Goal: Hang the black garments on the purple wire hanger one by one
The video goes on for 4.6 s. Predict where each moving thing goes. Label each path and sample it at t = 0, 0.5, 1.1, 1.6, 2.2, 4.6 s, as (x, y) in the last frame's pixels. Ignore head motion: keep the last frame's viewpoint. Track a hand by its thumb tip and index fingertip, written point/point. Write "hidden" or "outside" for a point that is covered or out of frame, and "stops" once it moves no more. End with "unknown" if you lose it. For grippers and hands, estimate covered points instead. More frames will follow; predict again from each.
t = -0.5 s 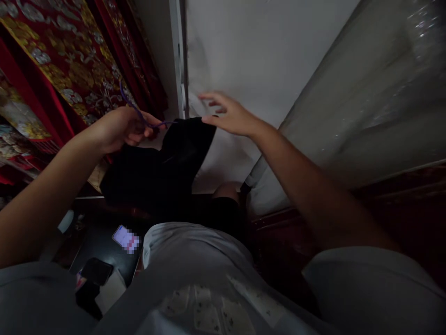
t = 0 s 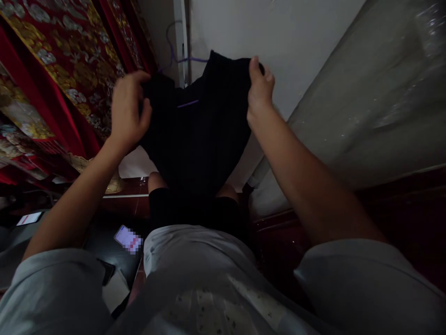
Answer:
black zip-front garment: (197, 126) (199, 141) (187, 137) (189, 136) (190, 139) (184, 172)
purple wire hanger: (183, 76) (188, 98) (185, 95) stops
left hand: (148, 103)/(151, 79) (190, 174)/(183, 174) (193, 167)/(174, 151) (191, 170)/(183, 156) unknown
right hand: (206, 96)/(203, 98) (251, 92)/(244, 92) (191, 166)/(193, 167) (191, 166)/(194, 170) (190, 103)/(190, 107) unknown

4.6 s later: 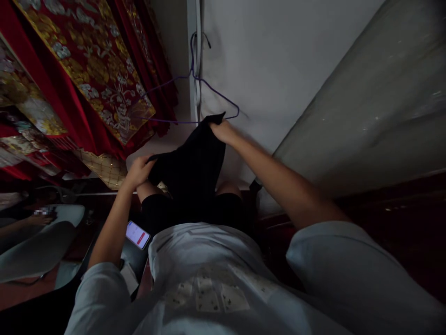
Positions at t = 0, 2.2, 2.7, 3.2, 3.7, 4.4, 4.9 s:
black zip-front garment: (193, 167) (189, 169) (175, 185) (208, 115) (196, 132) (198, 133) (206, 132)
purple wire hanger: (193, 90) (153, 103) (177, 124) (224, 54) (201, 80) (205, 83) (205, 83)
left hand: (155, 159)/(156, 166) (170, 92)/(166, 98) (211, 118)/(215, 116) (151, 98)/(159, 91) (195, 154)/(208, 133) (199, 173)/(205, 172) (200, 170)/(193, 166)

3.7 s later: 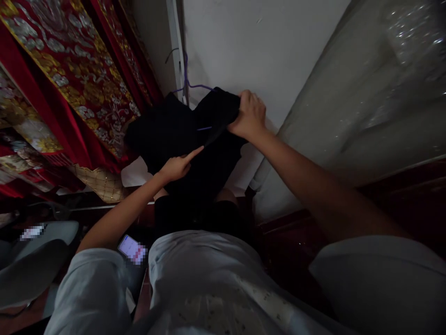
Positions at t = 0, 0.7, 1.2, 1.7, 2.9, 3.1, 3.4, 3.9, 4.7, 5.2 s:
black zip-front garment: (188, 144) (190, 145) (197, 143) (204, 139) (194, 147) (194, 145) (192, 141) (200, 149) (196, 153) (189, 136)
left hand: (188, 165)/(199, 144) (194, 182)/(200, 180) (194, 180)/(188, 176) (209, 184)/(208, 180) (199, 182)/(200, 184) (196, 181)/(196, 184) (198, 178)/(197, 180) (207, 196)/(206, 199) (193, 126)/(198, 126) (140, 96)/(135, 96)
right hand: (226, 114)/(232, 103) (197, 159)/(203, 140) (196, 175)/(198, 188) (208, 174)/(211, 186) (199, 179)/(202, 183) (196, 173)/(195, 178) (198, 148)/(197, 152) (204, 113)/(196, 128) (197, 126)/(200, 134) (202, 151)/(203, 156)

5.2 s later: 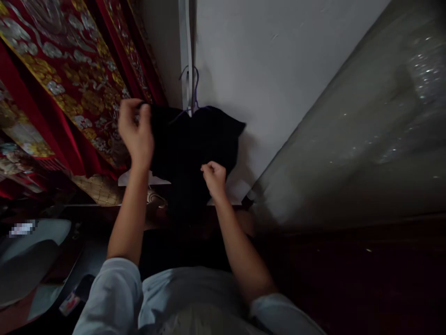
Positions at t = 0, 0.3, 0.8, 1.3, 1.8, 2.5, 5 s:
black zip-front garment: (192, 151) (202, 161) (193, 206) (191, 202) (200, 184) (196, 181) hidden
purple wire hanger: (195, 107) (195, 107) (195, 107) (195, 107) (195, 107) (210, 115) hidden
left hand: (143, 107)/(137, 107) (151, 175)/(155, 177) (184, 178)/(184, 178) (191, 167)/(193, 166) (182, 198)/(180, 199) (160, 148)/(160, 151) unknown
right hand: (203, 165)/(205, 171) (216, 182)/(216, 188) (195, 192)/(198, 187) (194, 186)/(190, 182) (204, 137)/(202, 137) (225, 145)/(235, 151) (200, 222)/(189, 205)

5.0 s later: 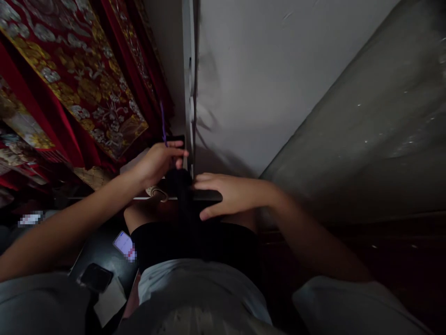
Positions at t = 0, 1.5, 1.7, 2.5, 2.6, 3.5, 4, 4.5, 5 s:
black zip-front garment: hidden (204, 157) (200, 155) (191, 152) (193, 153) (195, 155) (201, 159) (195, 151) (204, 153)
right hand: (198, 215)/(188, 198) (275, 111)/(267, 121) (265, 119)/(259, 122) (198, 193)/(204, 203) (196, 193)/(203, 204) (201, 105)/(200, 118) (200, 112)/(200, 128) (196, 157)/(195, 168) (200, 180)/(199, 190)

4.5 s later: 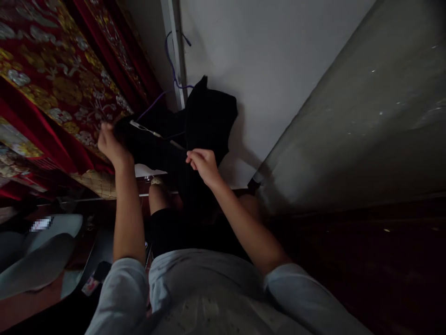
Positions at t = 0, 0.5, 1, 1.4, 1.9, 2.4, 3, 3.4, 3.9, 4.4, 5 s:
black zip-front garment: (188, 144) (197, 146) (216, 136) (214, 158) (198, 186) (208, 183) (192, 160) (189, 162) (190, 156) (198, 152) (206, 155)
left hand: (96, 121)/(113, 130) (141, 132)/(141, 134) (174, 168)/(179, 172) unknown
right hand: (189, 151)/(190, 162) (195, 175)/(196, 185) (209, 172)/(208, 183) (214, 174)/(216, 183) (212, 168)/(190, 172) (203, 160)/(201, 156) (216, 124)/(222, 128) (217, 129)/(215, 131) (220, 124)/(215, 126) (242, 110)/(242, 97) unknown

